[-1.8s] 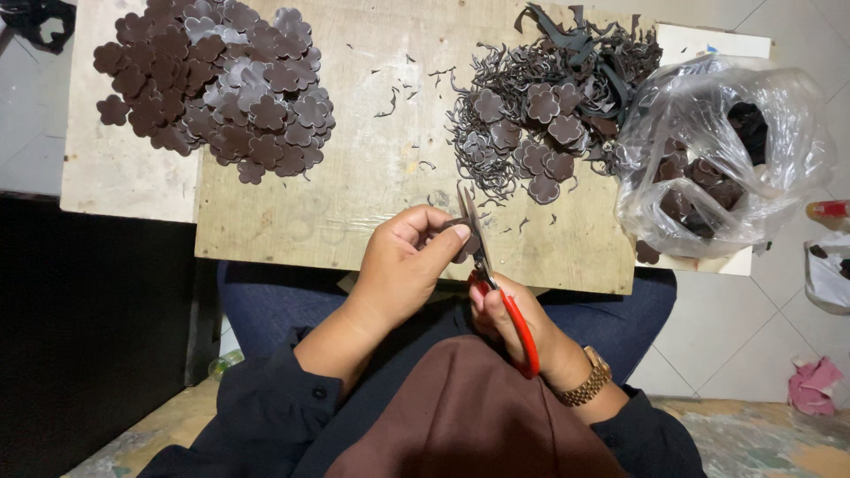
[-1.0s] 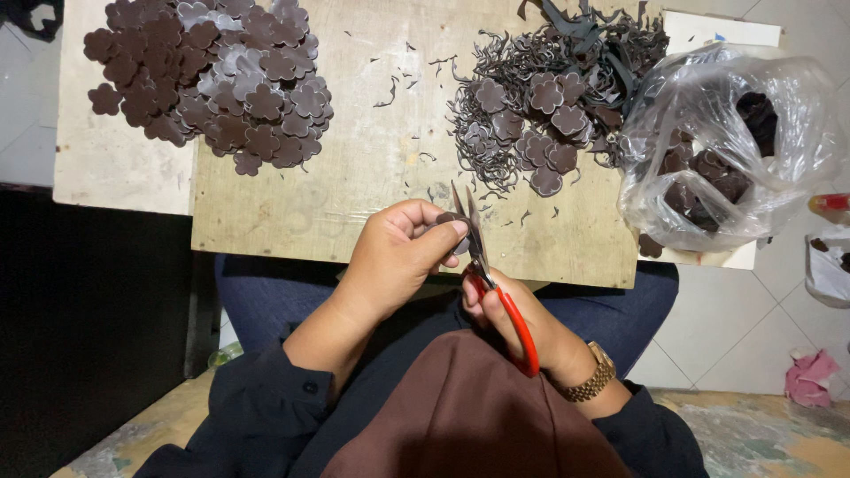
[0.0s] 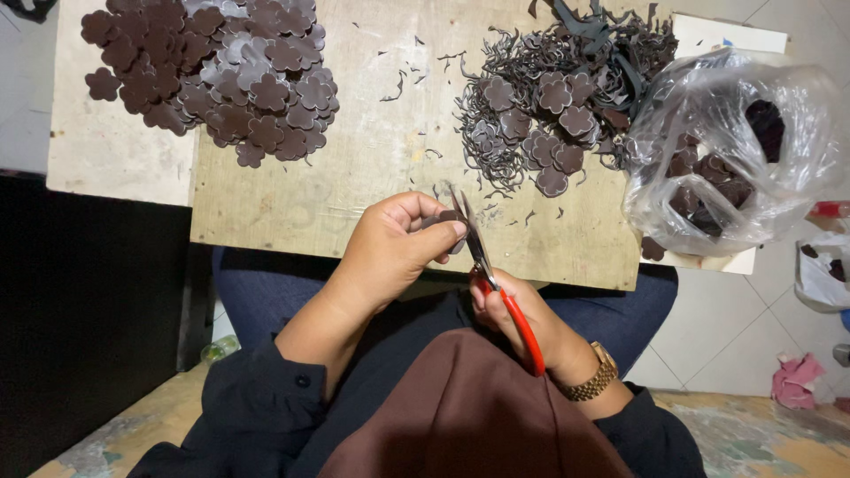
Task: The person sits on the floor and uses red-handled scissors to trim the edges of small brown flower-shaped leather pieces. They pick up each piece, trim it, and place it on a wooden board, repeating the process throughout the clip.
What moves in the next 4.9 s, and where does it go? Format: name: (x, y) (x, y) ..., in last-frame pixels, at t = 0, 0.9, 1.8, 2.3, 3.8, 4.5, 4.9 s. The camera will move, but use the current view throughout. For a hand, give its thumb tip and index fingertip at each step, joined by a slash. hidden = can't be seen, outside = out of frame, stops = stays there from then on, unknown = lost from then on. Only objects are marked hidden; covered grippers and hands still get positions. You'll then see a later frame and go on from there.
left hand: (457, 227)/(452, 228) (454, 231)/(442, 202) (452, 233)/(452, 235) (453, 225)/(455, 222) (456, 235)/(452, 248) (453, 240)/(448, 252) (453, 238)/(450, 236)

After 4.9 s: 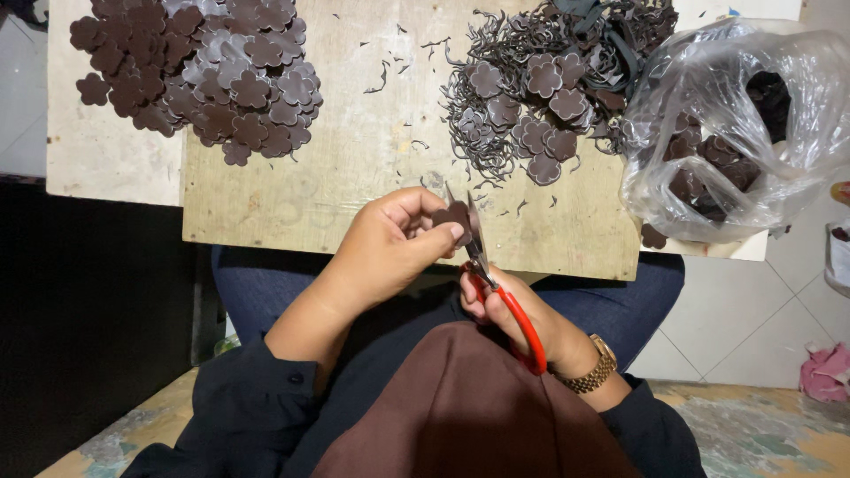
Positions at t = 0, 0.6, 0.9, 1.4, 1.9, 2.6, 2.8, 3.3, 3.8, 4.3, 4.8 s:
brown flower-shaped leather piece: (454, 220) (456, 223) (457, 222) (460, 223) (464, 218) (467, 226) (465, 223) (474, 232) stops
left hand: (454, 230)/(451, 228) (461, 231)/(458, 227) (463, 233)/(458, 231) (464, 233)/(462, 229) (466, 227)/(462, 225) (467, 235)/(468, 231) (470, 225)/(468, 221) (474, 231)/(474, 231) stops
right hand: (493, 299)/(471, 303) (494, 293)/(471, 303) (494, 292)/(476, 302) (502, 301)/(473, 305) (512, 304)/(466, 304) (506, 294)/(464, 285) (505, 295)/(469, 300) (509, 291)/(464, 281) (505, 293)/(477, 303) (499, 291)/(478, 301) (501, 281)/(483, 297)

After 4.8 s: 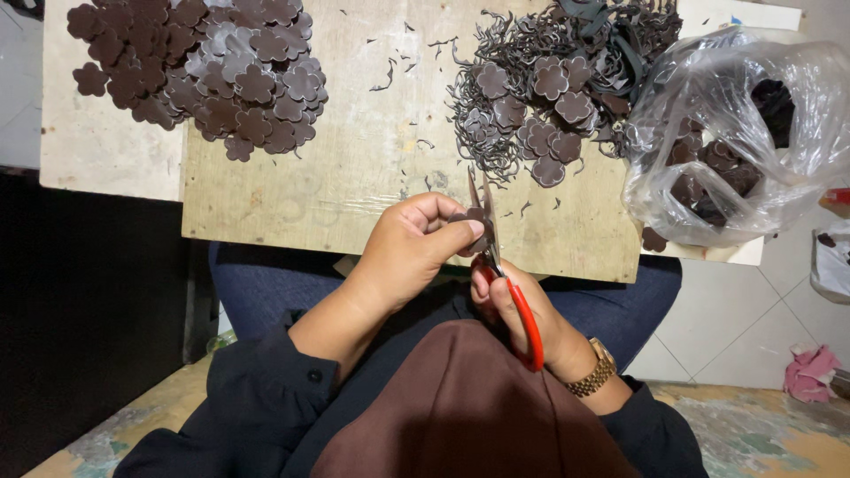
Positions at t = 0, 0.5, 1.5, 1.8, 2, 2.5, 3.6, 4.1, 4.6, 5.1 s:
red-handled scissors: (498, 270) (496, 269) (526, 248) (585, 222) (582, 208) (601, 207) (562, 117) (565, 113) (566, 113) (565, 120)
brown flower-shaped leather piece: (470, 228) (464, 224) (448, 202) (372, 147) (296, 89) hidden hidden hidden hidden hidden
left hand: (473, 228)/(471, 226) (466, 227)/(466, 221) (439, 209)/(447, 198) (371, 152)/(368, 134) (314, 109)/(251, 88) (447, 236)/(394, 161) (495, 94)/(474, 53) (536, 95)/(532, 56) (527, 99)/(530, 85) (497, 111)/(498, 98)
right hand: (499, 281)/(480, 296) (496, 283)/(481, 300) (518, 260)/(506, 270) (566, 230)/(556, 247) (560, 215)/(556, 238) (570, 210)/(590, 209) (545, 140)/(575, 130) (547, 130)/(580, 122) (546, 136)/(583, 123) (546, 143)/(581, 130)

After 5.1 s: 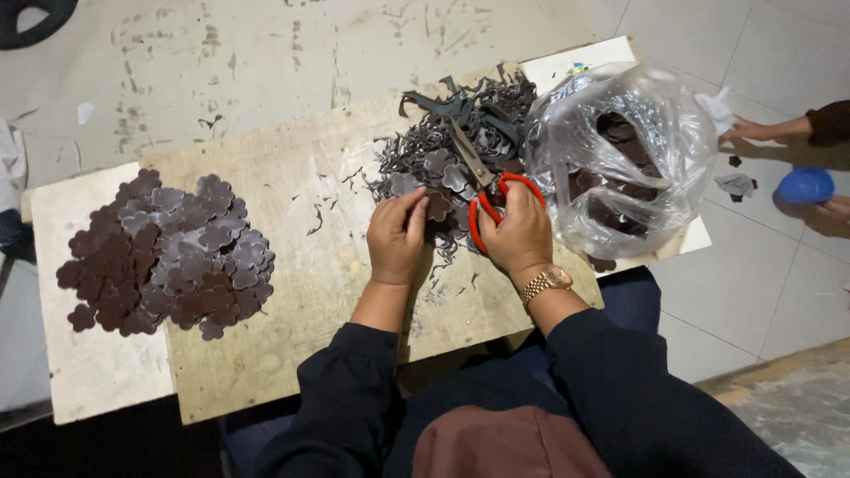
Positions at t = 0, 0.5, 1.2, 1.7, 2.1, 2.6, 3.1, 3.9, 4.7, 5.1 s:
red-handled scissors: (487, 183) (489, 183) (489, 185) (493, 182) (499, 179) (503, 179) (512, 176) (510, 178) (496, 212) (444, 290)
brown flower-shaped leather piece: (379, 247) (379, 247) (379, 247) (379, 247) (386, 257) (372, 243) (377, 243) (388, 266) (382, 224) (347, 252)
left hand: (424, 202)/(421, 192) (442, 212)/(427, 192) (431, 213)/(423, 211) (381, 277)/(379, 270) (414, 264)/(395, 245) (383, 246)/(381, 233) (390, 244)/(402, 216) (341, 226)/(424, 238) (393, 217)/(402, 211) (387, 232)/(383, 222)
right hand: (481, 206)/(504, 185) (483, 205)/(504, 187) (483, 208)/(502, 194) (484, 205)/(506, 189) (490, 203)/(510, 188) (493, 203)/(513, 189) (501, 201)/(523, 191) (501, 203)/(522, 190) (474, 224)/(485, 210) (452, 312)/(413, 284)

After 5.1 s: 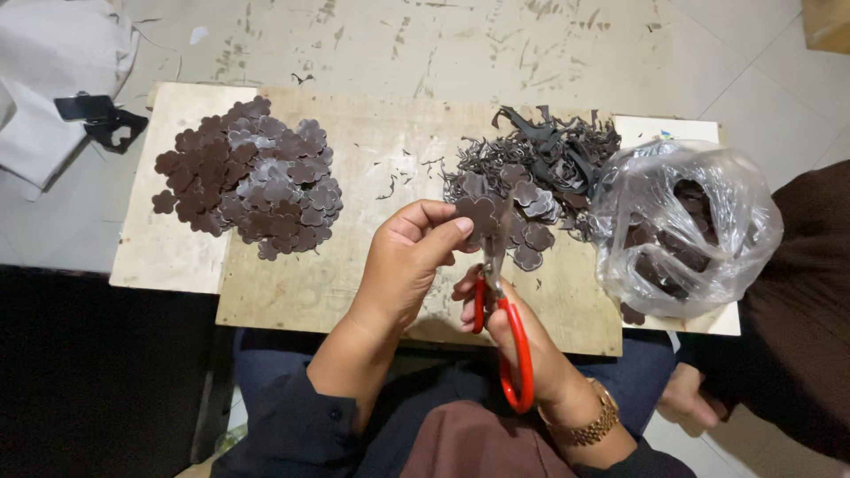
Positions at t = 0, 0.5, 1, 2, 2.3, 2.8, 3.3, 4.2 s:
red-handled scissors: (495, 295) (497, 303) (500, 308) (499, 307) (499, 305) (496, 312) stops
brown flower-shaped leather piece: (478, 216) (479, 230) (476, 231) (477, 227) (476, 226) (468, 232) (464, 233) (475, 253)
left hand: (463, 225)/(460, 215) (471, 241)/(467, 230) (473, 244)/(465, 237) (475, 243)/(469, 238) (474, 243)/(466, 239) (465, 247)/(459, 236) (463, 246)/(457, 236) (475, 262)/(470, 259)
right hand: (501, 315)/(463, 281) (504, 334)/(457, 291) (508, 340)/(462, 293) (506, 329)/(464, 316) (507, 330)/(469, 325) (502, 332)/(477, 335) (499, 329)/(478, 337) (506, 345)/(457, 311)

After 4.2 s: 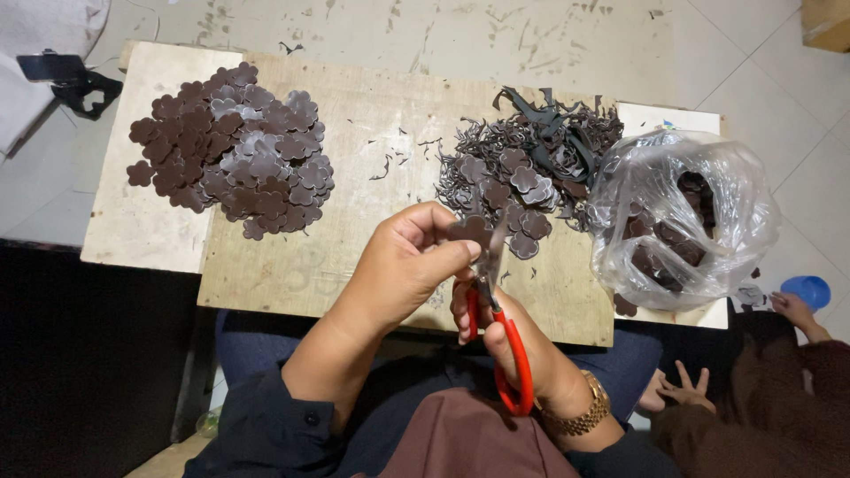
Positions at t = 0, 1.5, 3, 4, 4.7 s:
brown flower-shaped leather piece: (471, 236) (469, 239) (468, 245) (454, 243) (449, 241)
left hand: (471, 246)/(466, 242) (468, 240)/(469, 234) (471, 243)/(468, 239) (457, 230)/(464, 233) (455, 231)/(458, 235)
right hand: (501, 332)/(449, 295) (506, 320)/(460, 283) (495, 312)/(476, 322) (493, 317)/(480, 327) (491, 319)/(481, 330)

